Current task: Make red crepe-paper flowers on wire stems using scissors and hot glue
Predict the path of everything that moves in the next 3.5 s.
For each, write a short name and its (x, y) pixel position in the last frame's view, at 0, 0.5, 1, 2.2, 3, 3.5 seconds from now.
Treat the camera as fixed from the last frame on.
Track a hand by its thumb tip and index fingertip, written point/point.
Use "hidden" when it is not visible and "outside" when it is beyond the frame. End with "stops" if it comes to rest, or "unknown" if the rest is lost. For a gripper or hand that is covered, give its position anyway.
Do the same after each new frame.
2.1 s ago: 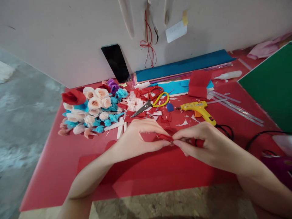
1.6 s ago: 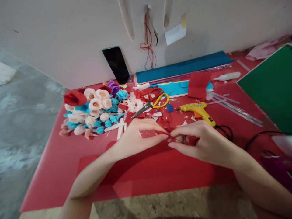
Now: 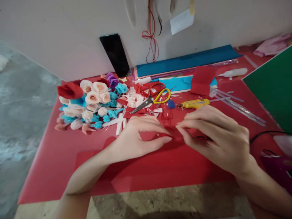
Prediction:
left hand: (170, 139)/(172, 141) (171, 141)/(173, 142) (170, 141)/(173, 142) (170, 137)/(174, 135) (167, 136)/(172, 134) (167, 137)/(172, 136)
right hand: (182, 128)/(181, 133) (177, 120)/(182, 126) (180, 130)/(175, 125) (181, 137)/(180, 140) (180, 136)/(178, 140) (178, 137)/(175, 139)

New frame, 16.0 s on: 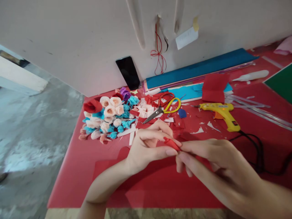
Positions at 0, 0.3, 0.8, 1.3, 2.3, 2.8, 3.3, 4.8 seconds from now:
red crepe-paper bud on wire stem: (172, 144) (172, 146) (171, 150) (171, 152) (174, 161) (172, 140) (169, 137) (164, 138)
left hand: (176, 153)/(179, 146) (175, 159)/(178, 149) (176, 165)/(179, 153) (174, 170)/(176, 146) (177, 173)/(158, 156) (151, 124)/(156, 128) (176, 148)/(184, 132) (169, 147)/(175, 137)
right hand: (185, 160)/(177, 157) (187, 165)/(178, 154) (185, 167)/(177, 158) (186, 173)/(178, 155) (181, 162)/(175, 169) (184, 151)/(176, 148) (179, 146)/(175, 153) (177, 148)/(173, 160)

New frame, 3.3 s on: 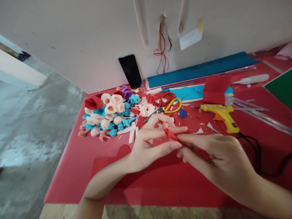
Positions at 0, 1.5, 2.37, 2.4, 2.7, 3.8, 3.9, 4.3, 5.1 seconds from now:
red crepe-paper bud on wire stem: (172, 135) (167, 135) (207, 102) (208, 102) (211, 95) (220, 94) (217, 95) (180, 119) (179, 116)
left hand: (179, 146)/(187, 130) (172, 144)/(179, 134) (176, 137)/(176, 136) (176, 136)/(176, 136) (172, 124)/(170, 134) (165, 136)/(174, 128) (160, 144)/(165, 142) (147, 154)/(151, 152) (148, 154)/(150, 154)
right hand: (181, 144)/(176, 151) (179, 146)/(175, 158) (206, 122)/(201, 135) (206, 122)/(200, 134) (210, 113)/(202, 123) (218, 110)/(212, 123) (217, 111)/(211, 125) (187, 128)/(187, 136) (187, 125)/(187, 134)

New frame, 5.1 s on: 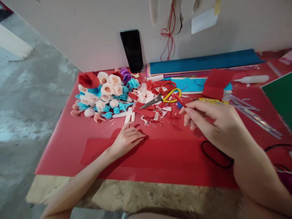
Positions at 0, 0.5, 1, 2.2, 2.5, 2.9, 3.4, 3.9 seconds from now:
red crepe-paper bud on wire stem: (180, 101) (180, 101) (181, 116) (196, 104) (201, 102) (211, 100) (186, 118) (188, 118)
red crepe-paper petal: (175, 122) (175, 122) (167, 124) (184, 116) (185, 116) (184, 112) (186, 116) (189, 116)
left hand: (142, 138)/(144, 138) (141, 138)/(143, 139) (159, 125)/(153, 120) (156, 138)/(159, 133) (164, 122)/(171, 117) (178, 107)/(178, 111) (178, 114)/(181, 112) (182, 119)/(188, 114)
right hand: (187, 110)/(184, 119) (187, 111)/(185, 120) (185, 125)/(177, 132) (198, 117)/(196, 130) (199, 117)/(191, 125) (202, 116)/(195, 128) (186, 128)/(185, 139) (185, 127)/(185, 132)

